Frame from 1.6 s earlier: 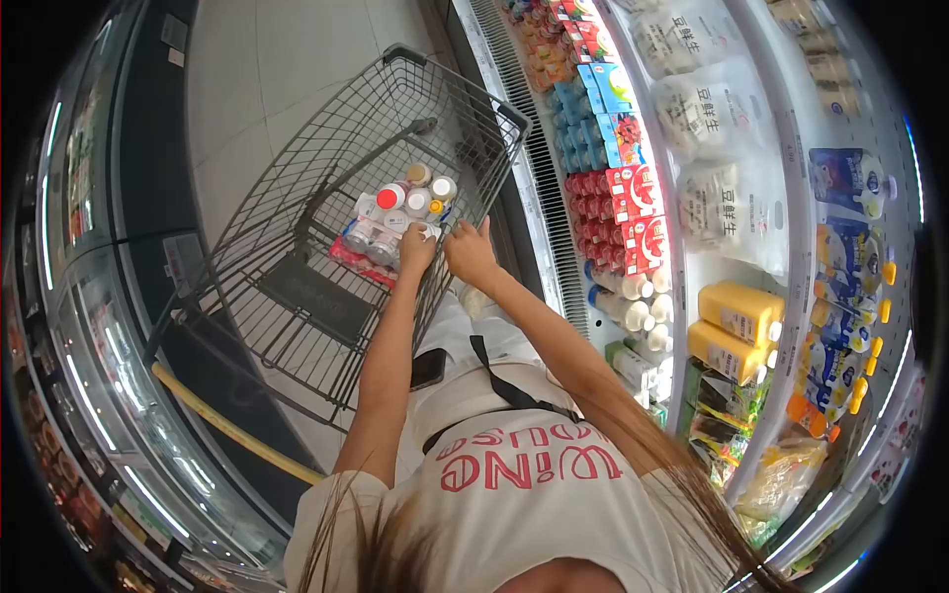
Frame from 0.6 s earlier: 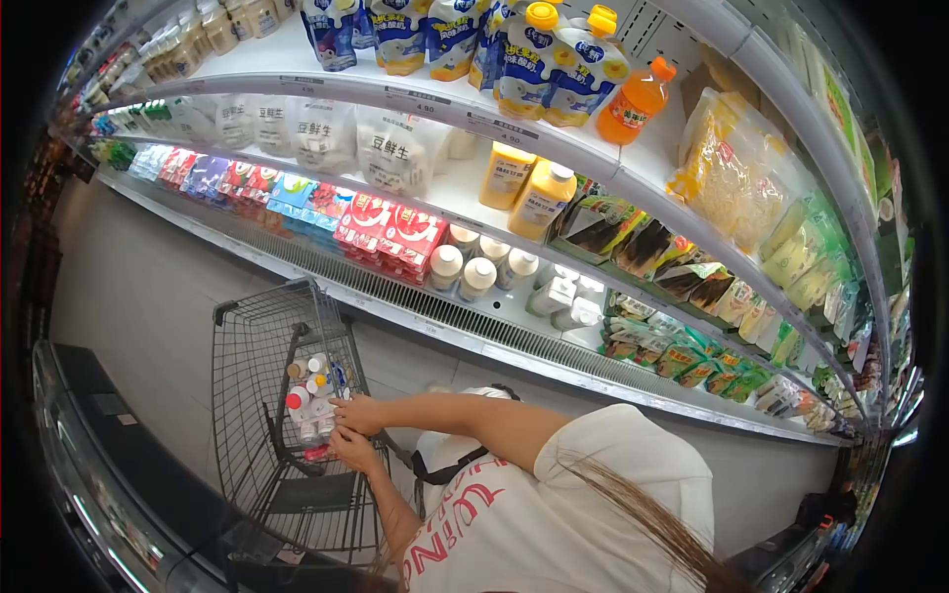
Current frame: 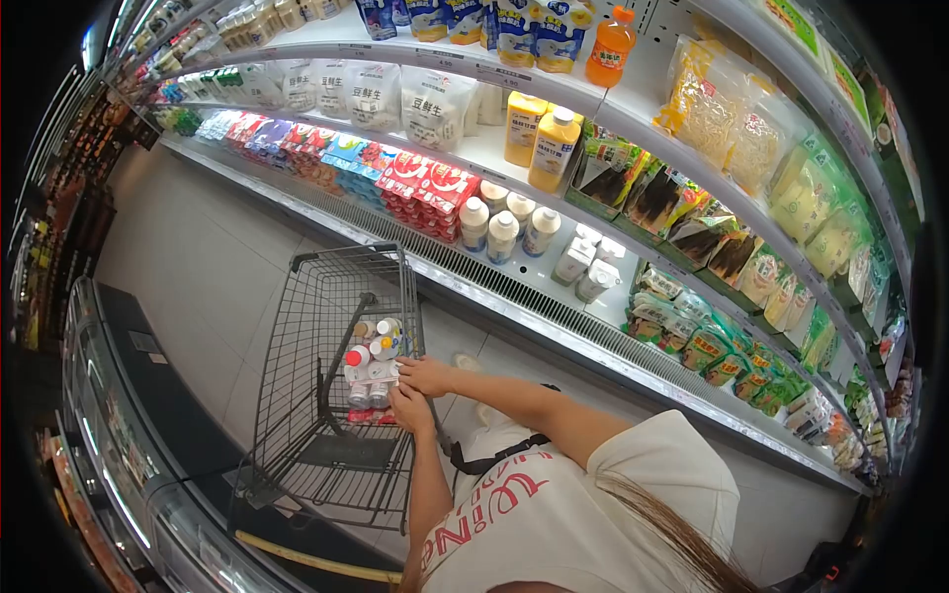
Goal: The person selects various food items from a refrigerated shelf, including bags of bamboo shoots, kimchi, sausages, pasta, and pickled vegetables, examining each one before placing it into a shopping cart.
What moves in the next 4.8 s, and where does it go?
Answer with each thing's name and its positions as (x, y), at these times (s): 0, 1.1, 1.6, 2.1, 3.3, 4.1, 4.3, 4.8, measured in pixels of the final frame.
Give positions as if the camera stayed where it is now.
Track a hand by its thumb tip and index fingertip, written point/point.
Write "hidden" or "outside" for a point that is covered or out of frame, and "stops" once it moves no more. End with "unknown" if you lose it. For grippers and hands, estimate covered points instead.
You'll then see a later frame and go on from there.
wire shopping cart: (341, 388) (414, 431) (431, 431) (447, 464) (447, 464) (447, 464) (447, 464) (439, 446)
yellow-edged clear bag of shredded bamboo shoots: (701, 96) (701, 96) (701, 96) (694, 96) (555, 330) (456, 328) (462, 319) (470, 342)
left hand: (402, 383)/(402, 390) (517, 446)/(514, 451) (533, 448)/(525, 451) (685, 119)/(661, 92) (607, 433)/(567, 416) (470, 370)/(452, 366) (459, 353)/(451, 349) (511, 396)/(511, 395)
right hand: (414, 393)/(405, 383) (522, 447)/(519, 442) (539, 449)/(531, 441) (737, 175)/(748, 158) (601, 361)/(591, 366) (464, 339)/(458, 331) (460, 335)/(453, 329) (501, 392)/(499, 385)

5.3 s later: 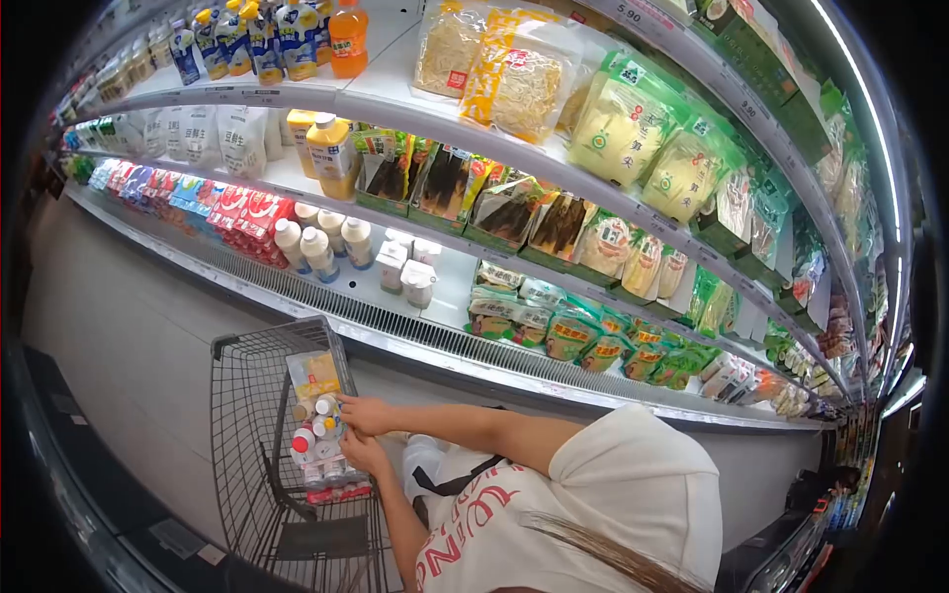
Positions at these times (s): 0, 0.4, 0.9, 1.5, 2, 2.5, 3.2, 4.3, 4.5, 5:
wire shopping cart: (289, 452) (325, 472) (363, 506) (418, 533) (442, 525) (458, 544) stops
green bag of yellow bamboo shoot tips: (626, 122) (626, 122) (626, 122) (626, 122) (626, 122) (626, 122) (615, 117) (464, 371) (426, 404) (429, 409)
left hand: (357, 429)/(349, 426) (409, 441)/(403, 437) (459, 460)/(453, 458) (513, 484)/(507, 482) (544, 488)/(536, 485) (607, 264)/(594, 244) (638, 140)/(630, 132) (565, 437)/(544, 436) (497, 456)/(479, 450) (481, 434)/(478, 430)
right hand: (353, 429)/(345, 419) (410, 444)/(399, 434) (456, 459)/(444, 454) (513, 481)/(502, 478) (540, 485)/(530, 480) (667, 243)/(663, 217) (668, 191)/(662, 168) (558, 385)/(550, 385) (484, 421)/(482, 408) (481, 425)/(476, 418)

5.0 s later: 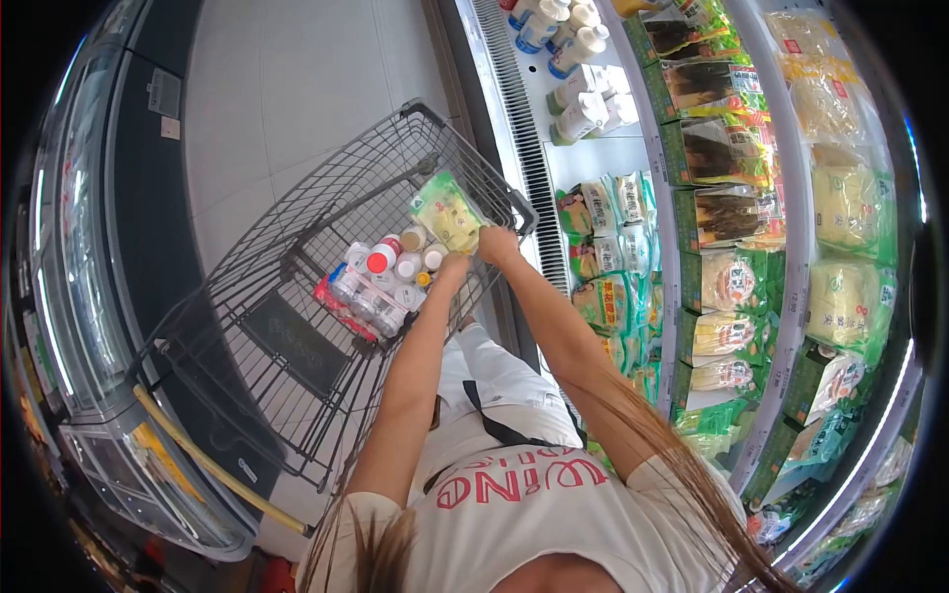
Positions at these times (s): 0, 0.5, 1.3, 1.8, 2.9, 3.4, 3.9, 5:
wire shopping cart: (334, 294) (357, 259) (386, 327) (408, 380) (539, 517) stops
green-and-white bag of white bamboo shoots: (835, 385) (835, 385) (835, 385) (835, 385) (839, 388) (842, 401) (833, 452) (488, 305)
left hand: (469, 255)/(469, 251) (485, 303)/(490, 287) (499, 370)/(503, 355) (513, 406)/(517, 394) (832, 387)/(834, 360) (845, 390)/(846, 383) (845, 444)/(844, 436) (488, 328)/(481, 309)
right hand: (481, 246)/(485, 239) (485, 294)/(493, 284) (499, 362)/(503, 352) (515, 397)/(522, 389) (800, 421)/(806, 420) (799, 422)/(810, 423) (814, 475)/(823, 461) (516, 319)/(519, 304)

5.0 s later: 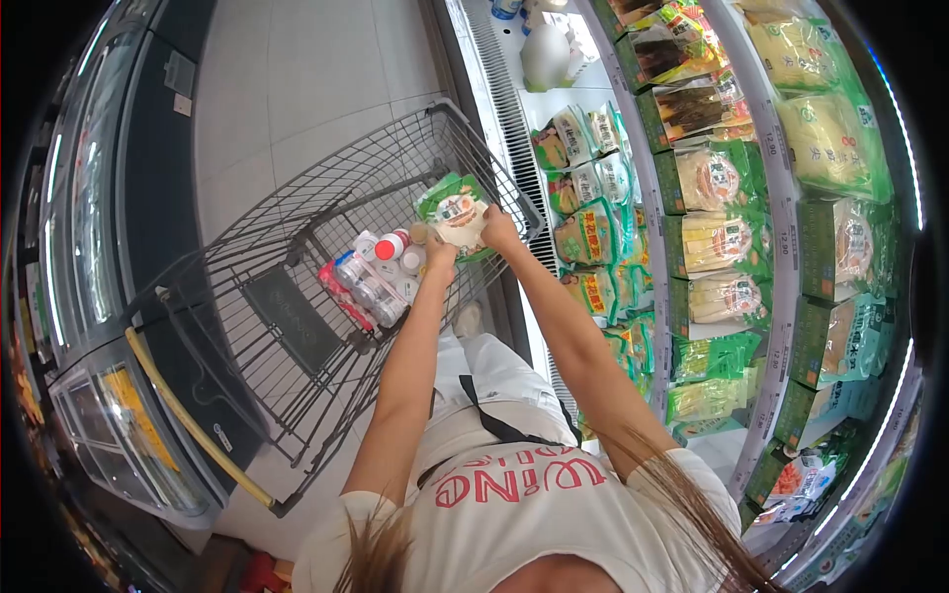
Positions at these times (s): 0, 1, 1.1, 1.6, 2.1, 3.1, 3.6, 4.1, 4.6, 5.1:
wire shopping cart: (334, 285) (339, 289) (350, 283) (394, 311) (406, 361) outside stops
green-and-white bag of white bamboo shoots: (455, 215) (441, 250) stops
teal bag of brown bamboo shoots: (856, 335) (856, 335) (856, 335) (856, 335) (856, 335) (849, 350) (860, 405) (735, 443) (618, 374) (472, 304)
left hand: (455, 241)/(450, 225) (470, 311)/(473, 306) (473, 313)/(476, 308) (484, 361)/(486, 354) (491, 387)/(501, 368) (881, 308)/(885, 299) (898, 384)/(898, 383) (705, 483)/(715, 447) (574, 447)/(572, 409) (469, 360)/(463, 340)
right hand: (485, 229)/(487, 215) (478, 296)/(483, 293) (479, 306)/(484, 302) (484, 353)/(488, 350) (611, 423)/(618, 409) (820, 391)/(833, 391) (844, 416)/(848, 412) (755, 488)/(753, 475) (662, 415)/(654, 402) (492, 322)/(504, 300)

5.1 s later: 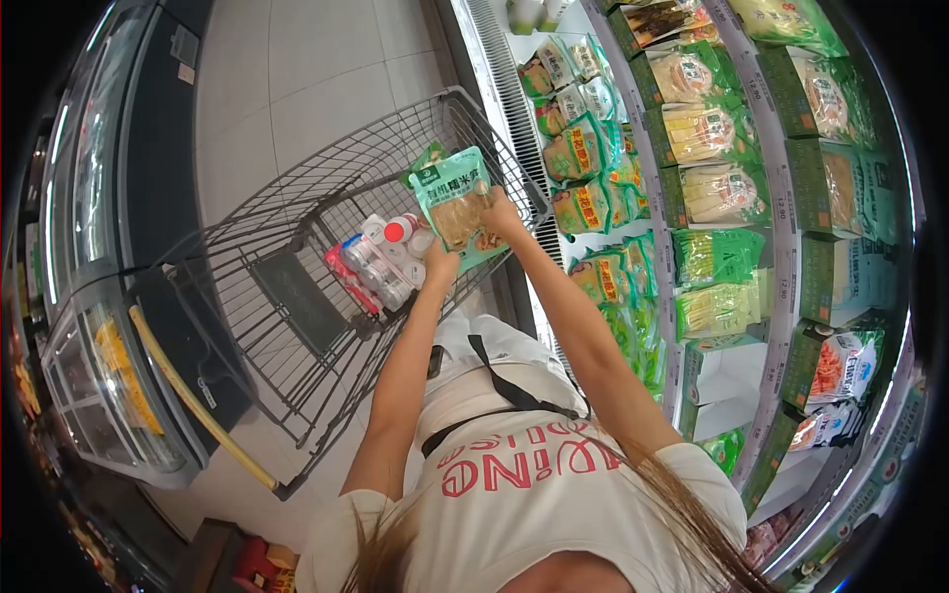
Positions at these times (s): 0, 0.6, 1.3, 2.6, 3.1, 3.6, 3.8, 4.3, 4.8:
wire shopping cart: (334, 267) (345, 258) (408, 261) (393, 431) (432, 414) stops
teal bag of brown bamboo shoots: (460, 206) (519, 343) stops
green-and-white kimchi bag: (845, 366) (845, 366) (845, 366) (845, 366) (845, 366) (842, 350) (841, 331) (830, 358) (567, 331)
left hand: (456, 257)/(450, 237) (492, 263)/(493, 260) (482, 311)/(484, 299) (478, 426)/(480, 415) (543, 422)/(552, 409) (845, 354)/(857, 324) (852, 344)/(856, 322) (814, 479)/(829, 457) (589, 464)/(598, 443)
right hand: (479, 213)/(492, 193) (489, 248)/(492, 245) (488, 306)/(496, 298) (499, 410)/(502, 401) (570, 444)/(581, 426) (819, 431)/(826, 430) (826, 417)/(831, 417) (804, 482)/(815, 480) (654, 443)/(646, 434)

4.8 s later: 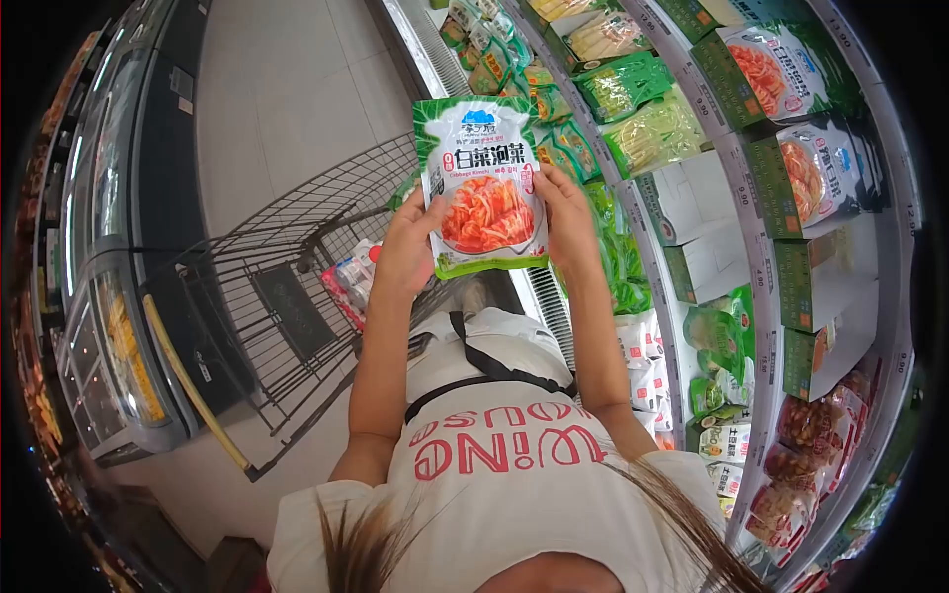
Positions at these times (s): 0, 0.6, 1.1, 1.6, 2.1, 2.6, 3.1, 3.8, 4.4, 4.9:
wire shopping cart: (304, 282) (304, 282) (316, 264) (295, 310) (323, 368) (404, 367) (427, 429) (554, 523) stops
green-and-white kimchi bag: (482, 187) (456, 232) (454, 249) (454, 249) (454, 249) (454, 249) (454, 249) (454, 249) (454, 249) hidden
clear vacuum pack of brown sausage: (824, 341) (824, 341) (824, 341) (824, 341) (824, 341) (824, 341) (824, 341) (818, 322) (822, 447) (650, 440)
left hand: (442, 198)/(453, 181) (438, 249)/(438, 237) (454, 282)/(456, 281) (446, 311)/(450, 308) (457, 353)/(458, 349) (482, 391)/(479, 383) (489, 420)/(490, 411) (820, 359)/(818, 343) (798, 456)/(820, 397) (628, 471)/(635, 427)
right hand: (537, 175)/(522, 169) (458, 222)/(472, 213) (468, 265)/(471, 261) (445, 291)/(449, 291) (459, 337)/(463, 336) (478, 375)/(480, 374) (513, 400)/(516, 394) (818, 332)/(820, 327) (830, 460)/(835, 461) (694, 451)/(679, 420)

